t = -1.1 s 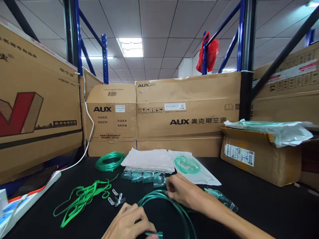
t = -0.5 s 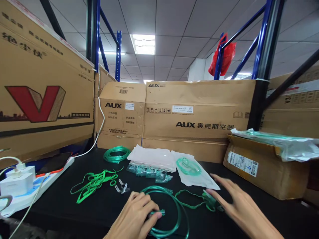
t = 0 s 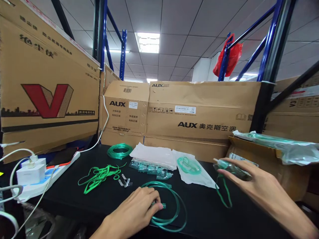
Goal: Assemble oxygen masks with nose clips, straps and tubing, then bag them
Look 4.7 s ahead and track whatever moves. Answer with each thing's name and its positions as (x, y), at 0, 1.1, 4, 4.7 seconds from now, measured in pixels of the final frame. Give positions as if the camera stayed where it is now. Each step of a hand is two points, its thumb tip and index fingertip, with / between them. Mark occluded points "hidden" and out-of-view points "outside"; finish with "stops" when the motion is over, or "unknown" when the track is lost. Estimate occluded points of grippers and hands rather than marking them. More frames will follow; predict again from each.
clear green oxygen mask with strap: hidden (208, 165) hidden (180, 202)
coil of green oxygen tubing: (161, 205) (163, 202) hidden (161, 199)
left hand: (161, 204)/(160, 209) (168, 198)/(169, 205) unknown

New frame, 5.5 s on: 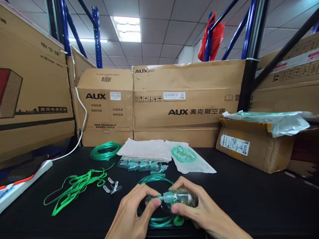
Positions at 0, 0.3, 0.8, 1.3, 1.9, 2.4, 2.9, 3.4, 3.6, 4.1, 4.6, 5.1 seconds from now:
clear green oxygen mask with strap: (180, 200) (180, 202) (180, 201) (180, 201) (181, 203) (181, 203) (180, 201) (179, 203) (178, 204) (179, 205) (179, 203) (180, 206)
left hand: (158, 195)/(160, 203) (154, 199)/(158, 204) (157, 197)/(160, 195) (156, 199)/(161, 199) (156, 199)/(160, 200) (156, 199)/(160, 204) (158, 195)/(159, 209) (159, 199)/(154, 215) (158, 199)/(154, 214) (157, 201)/(159, 208) (156, 202)/(159, 198) (155, 200)/(160, 205)
right hand: (169, 206)/(173, 198) (167, 208)/(174, 205) (170, 200)/(174, 199) (168, 208)/(178, 202) (169, 211)/(173, 205) (168, 213)/(171, 206) (168, 208)/(169, 196) (166, 218)/(168, 199) (165, 218)/(168, 201) (166, 212)/(174, 206) (166, 206)/(175, 201) (167, 212)/(171, 207)

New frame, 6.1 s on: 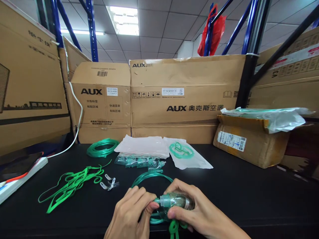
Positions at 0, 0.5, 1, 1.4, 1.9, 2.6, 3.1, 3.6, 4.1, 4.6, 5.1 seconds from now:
left hand: (150, 200)/(156, 205) (154, 196)/(157, 201) (153, 195)/(156, 204) (155, 196)/(153, 208) (154, 199)/(154, 209) (154, 199)/(157, 198) (151, 202)/(156, 205) (151, 202)/(156, 205) (151, 202)/(156, 206) (155, 194)/(153, 212) (155, 202)/(159, 207)
right hand: (162, 214)/(168, 203) (162, 209)/(170, 197) (164, 209)/(168, 198) (163, 213)/(166, 198) (162, 213)/(173, 208) (167, 201)/(173, 205) (163, 211)/(174, 209) (161, 214)/(172, 208) (162, 215)/(172, 207) (167, 211)/(167, 194) (164, 215)/(164, 195)

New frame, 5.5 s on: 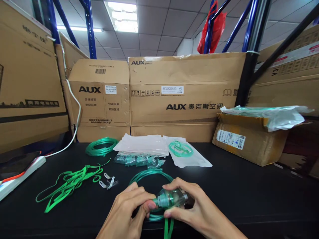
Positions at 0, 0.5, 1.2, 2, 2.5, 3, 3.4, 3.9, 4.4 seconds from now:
clear green oxygen mask with strap: (173, 198) (176, 201) (175, 181) (178, 192) (178, 192) (179, 187) stops
coil of green oxygen tubing: (152, 195) (152, 197) (154, 199) (158, 196) stops
left hand: (152, 199)/(157, 203) (152, 198)/(159, 203) (156, 175)/(162, 176) (155, 182)/(161, 187) (158, 183)/(162, 191) (159, 179)/(160, 187) (160, 181)/(159, 195) (160, 183)/(158, 199) (157, 187)/(163, 188)
right hand: (162, 216)/(163, 192) (159, 214)/(174, 208) (171, 170)/(174, 187) (166, 188)/(171, 201) (165, 193)/(164, 190) (167, 190)/(167, 181) (168, 193)/(170, 182) (167, 193)/(168, 183) (165, 194)/(167, 184)

